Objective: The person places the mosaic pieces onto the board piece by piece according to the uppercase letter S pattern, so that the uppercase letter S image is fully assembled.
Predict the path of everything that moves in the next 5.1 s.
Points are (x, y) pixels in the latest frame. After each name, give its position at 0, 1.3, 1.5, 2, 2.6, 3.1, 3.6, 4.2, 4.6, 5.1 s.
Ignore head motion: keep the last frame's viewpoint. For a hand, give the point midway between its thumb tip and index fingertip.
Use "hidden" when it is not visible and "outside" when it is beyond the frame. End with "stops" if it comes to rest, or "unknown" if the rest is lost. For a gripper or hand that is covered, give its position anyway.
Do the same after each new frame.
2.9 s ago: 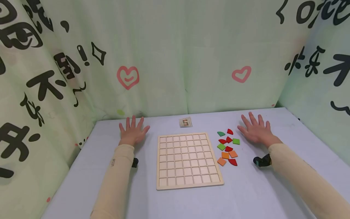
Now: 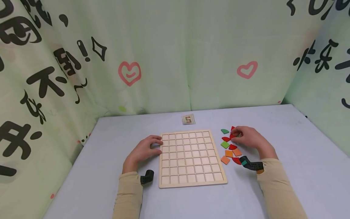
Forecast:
red quarter-circle tile: (232, 136) (231, 135) (232, 134) (233, 132) (233, 132) (233, 132) (207, 133) (192, 140) stops
right hand: (234, 137) (233, 134) (234, 134) (232, 133) (233, 134) (233, 132) (211, 134) (196, 140) stops

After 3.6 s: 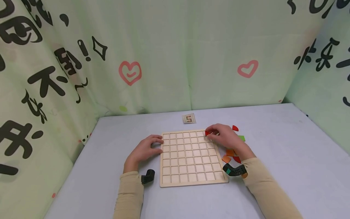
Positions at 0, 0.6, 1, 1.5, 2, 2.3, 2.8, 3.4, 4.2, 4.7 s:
red quarter-circle tile: (208, 133) (193, 140) stops
right hand: (211, 134) (197, 139) (197, 140) (199, 139) (198, 140) (198, 140) (211, 129) (236, 133) (236, 148) (239, 152)

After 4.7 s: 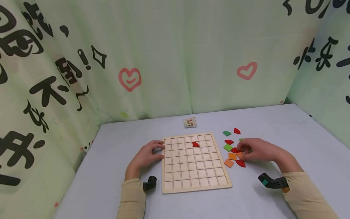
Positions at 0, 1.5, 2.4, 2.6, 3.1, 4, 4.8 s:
orange square tile: (241, 155) (242, 151) (213, 130) (205, 129) (197, 134) (189, 144) (188, 145)
right hand: (241, 155) (244, 152) (216, 131) (208, 130) (199, 134) (192, 143) (193, 143)

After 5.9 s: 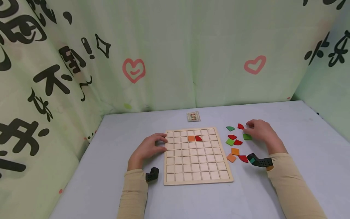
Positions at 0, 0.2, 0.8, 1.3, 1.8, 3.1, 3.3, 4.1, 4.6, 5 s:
red quarter-circle tile: (241, 127) (241, 127) (239, 126) (238, 125) (235, 126) (184, 138) stops
right hand: (248, 127) (247, 128) (242, 126) (240, 126) (237, 126) (188, 139) (187, 138) (189, 138) (207, 131) (225, 127)

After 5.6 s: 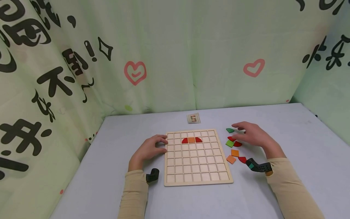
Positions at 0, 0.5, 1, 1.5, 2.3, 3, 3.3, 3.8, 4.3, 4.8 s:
light green square tile: (230, 144) (230, 144) (227, 139) (228, 138) (221, 133) (193, 142) (187, 144) (185, 147) stops
right hand: (235, 131) (235, 137) (232, 139) (230, 137) (223, 134) (196, 142) (190, 144) stops

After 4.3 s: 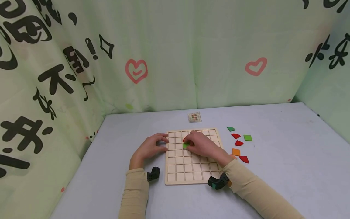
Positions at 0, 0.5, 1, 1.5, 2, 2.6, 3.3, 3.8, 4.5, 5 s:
right hand: (190, 144) (191, 144) (204, 143) (236, 129) (240, 126) (235, 126) (234, 129) (233, 129) (229, 131) (227, 129)

